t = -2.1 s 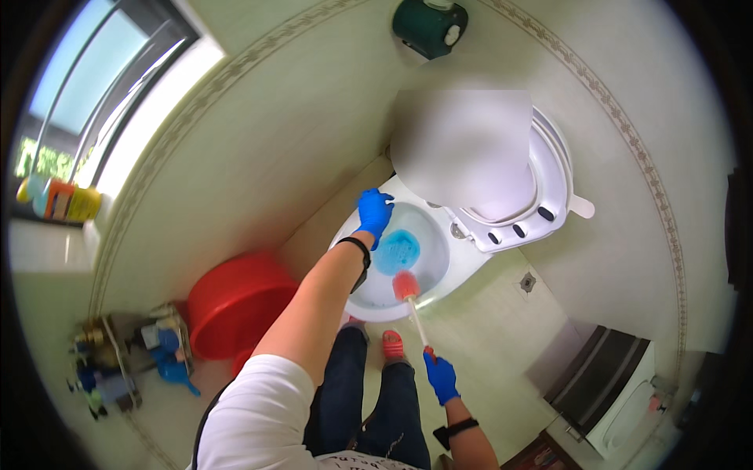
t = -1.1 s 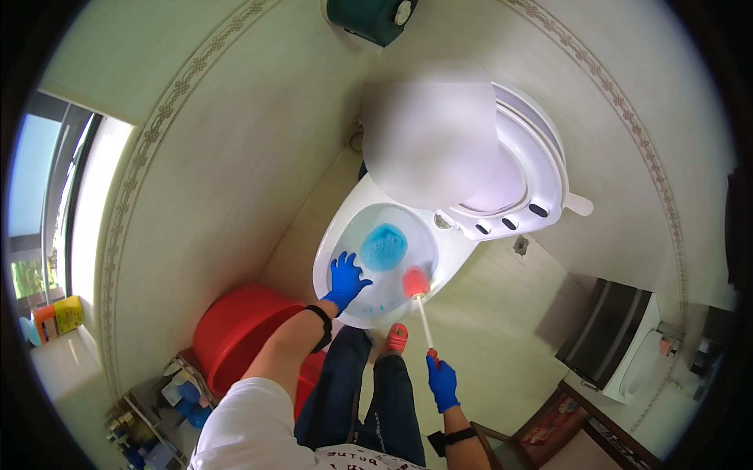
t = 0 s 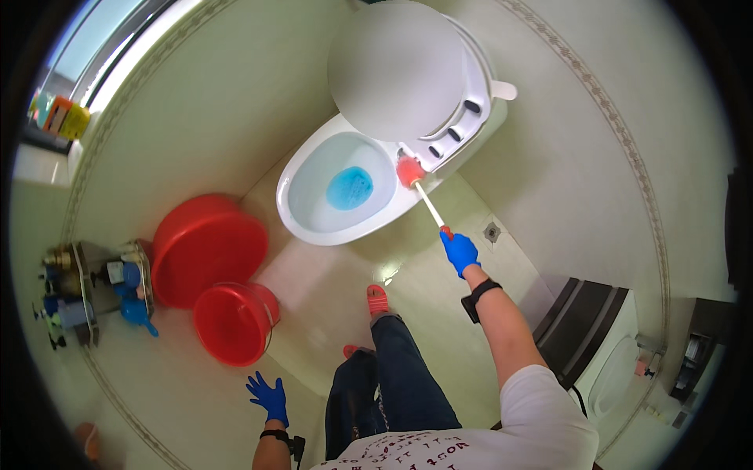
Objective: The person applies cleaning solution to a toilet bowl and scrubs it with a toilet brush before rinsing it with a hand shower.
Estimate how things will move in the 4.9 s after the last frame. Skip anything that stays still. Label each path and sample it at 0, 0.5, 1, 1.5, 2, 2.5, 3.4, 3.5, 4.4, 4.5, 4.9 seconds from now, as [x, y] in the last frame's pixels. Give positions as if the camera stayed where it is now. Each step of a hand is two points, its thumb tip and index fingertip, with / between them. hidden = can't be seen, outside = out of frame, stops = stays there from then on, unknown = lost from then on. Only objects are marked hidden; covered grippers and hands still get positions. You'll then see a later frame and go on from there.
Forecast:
red-headed toilet brush: [427, 201] [386, 248] [407, 236] [338, 250] [312, 216] [304, 206] [312, 167] [308, 178] [365, 204] [366, 192] [359, 191]
left hand: [280, 381]/[257, 374] [301, 419]/[282, 417] unknown
right hand: [448, 240]/[455, 255] [410, 276]/[420, 289] [410, 262]/[413, 285] [365, 271]/[382, 283] [350, 241]/[371, 241] [340, 223]/[362, 226] [334, 197]/[351, 209] [333, 204]/[351, 216] [382, 209]/[392, 209] [381, 202]/[387, 201] [376, 200]/[394, 205]

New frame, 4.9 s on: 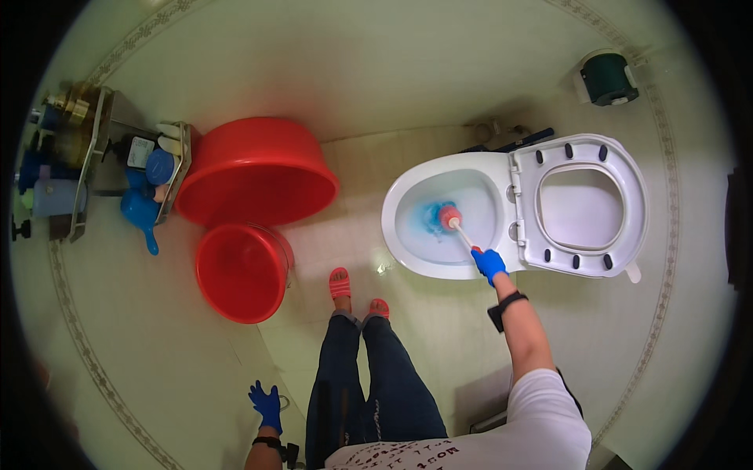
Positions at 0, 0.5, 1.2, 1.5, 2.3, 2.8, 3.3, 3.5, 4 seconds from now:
red-headed toilet brush: [461, 233] [473, 261] [479, 268] [521, 193] [492, 127] [498, 130] [498, 130] [498, 130] hidden
right hand: [470, 251]/[478, 262] [483, 275]/[488, 286] [491, 284]/[495, 303] [523, 239]/[530, 228] [487, 130]/[484, 134] [496, 126]/[499, 131] [506, 144]/[501, 143] [486, 250]/[483, 247] [611, 246]/[616, 239]

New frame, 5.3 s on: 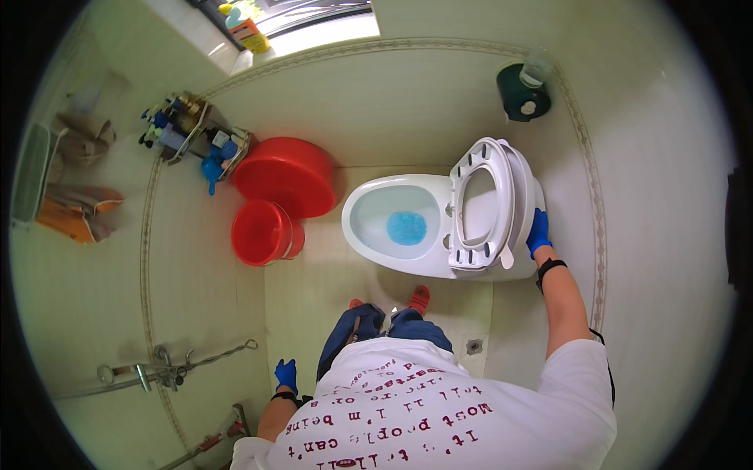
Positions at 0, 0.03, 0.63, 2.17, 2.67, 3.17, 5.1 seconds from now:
chrome hand shower with hose: hidden hidden hidden [121, 369] [121, 369] [121, 369] [190, 315]
left hand: [292, 359]/[281, 357] [294, 362]/[283, 360] [299, 385]/[287, 383] [294, 378]/[282, 385] [315, 424]/[310, 433] [278, 414]/[279, 415] [230, 398]/[231, 395]
right hand: [521, 216]/[523, 212] [522, 216]/[524, 212] [527, 215]/[526, 214] [524, 228]/[529, 205] [405, 249]/[405, 232] [287, 309]/[293, 307] [215, 314]/[220, 313]

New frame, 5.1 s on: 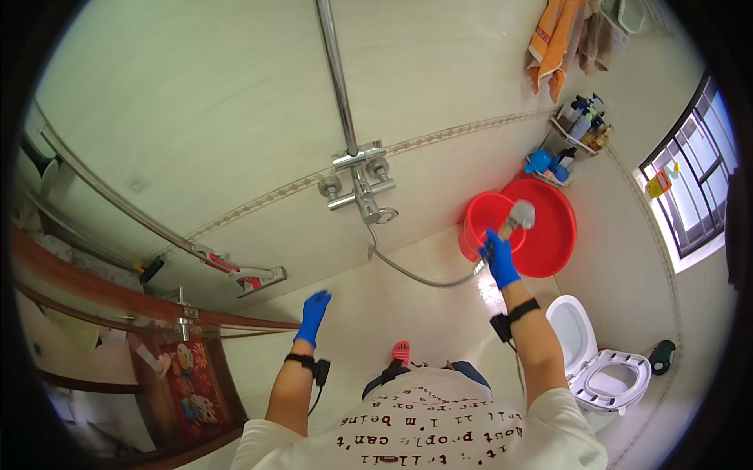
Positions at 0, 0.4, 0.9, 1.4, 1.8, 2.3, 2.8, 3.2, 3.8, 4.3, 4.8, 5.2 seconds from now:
chrome hand shower with hose: [512, 224] [590, 327] [671, 295] [651, 284] [601, 282] [592, 260] [671, 229] [619, 230] [713, 237] [659, 259] [669, 230] [647, 256]
left hand: [332, 277]/[330, 273] [362, 258]/[360, 255] [454, 281]/[456, 253] [437, 239]/[431, 228] [407, 258]/[399, 250] [410, 263]/[407, 258] [400, 311]/[401, 309] [398, 327]/[387, 322] [386, 317]/[372, 313] [382, 324]/[378, 321] [398, 337]/[394, 334] [576, 270]/[577, 261]
right hand: [495, 244]/[495, 247] [580, 328]/[578, 332] [663, 303]/[660, 304] [640, 295]/[638, 299] [589, 288]/[587, 290] [584, 272]/[590, 272] [654, 214]/[650, 216] [629, 218]/[623, 219] [705, 236]/[701, 233] [664, 240]/[660, 243] [663, 231]/[662, 235] [654, 252]/[640, 238]

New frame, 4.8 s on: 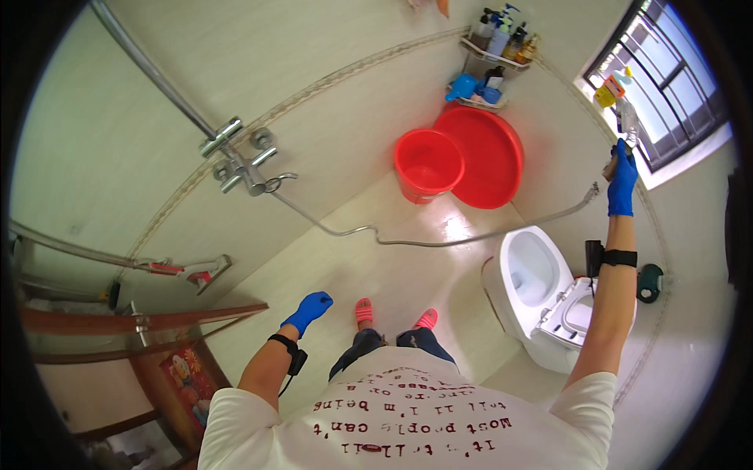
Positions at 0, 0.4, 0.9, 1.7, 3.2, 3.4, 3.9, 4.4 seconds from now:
chrome hand shower with hose: [622, 139] [591, 170] [579, 222] [568, 267] [559, 284] [555, 279] stops
left hand: [332, 300]/[330, 298] [497, 199]/[498, 189] [542, 266]/[540, 268] [275, 191]/[279, 197] [231, 173]/[231, 180] [230, 159]/[239, 176] [228, 166]/[239, 176] [241, 165]/[231, 176]
right hand: [615, 141]/[616, 146] [604, 166]/[582, 152] [583, 233]/[566, 215] [558, 258]/[555, 268] [548, 276]/[547, 285] [546, 274]/[545, 282] stops

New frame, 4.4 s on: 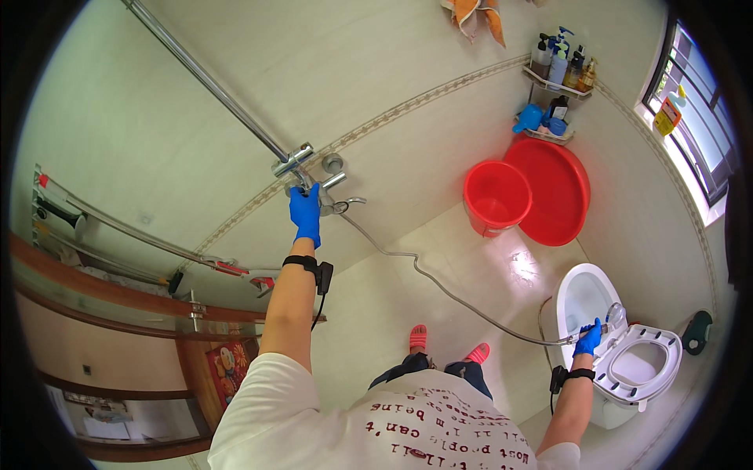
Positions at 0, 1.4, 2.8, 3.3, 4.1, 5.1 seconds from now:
chrome hand shower with hose: [606, 324] [609, 331] [613, 335] [618, 328] [595, 333] [589, 352]
left hand: [316, 184]/[306, 192] [348, 207]/[355, 208] [374, 255]/[383, 252] [456, 301]/[463, 302] [454, 312]/[454, 316] [476, 326]/[472, 329]
right hand: [598, 317]/[595, 326] [602, 322]/[598, 331] [604, 327]/[601, 332] [610, 324]/[608, 327] [590, 339]/[587, 342] [583, 353]/[581, 356]

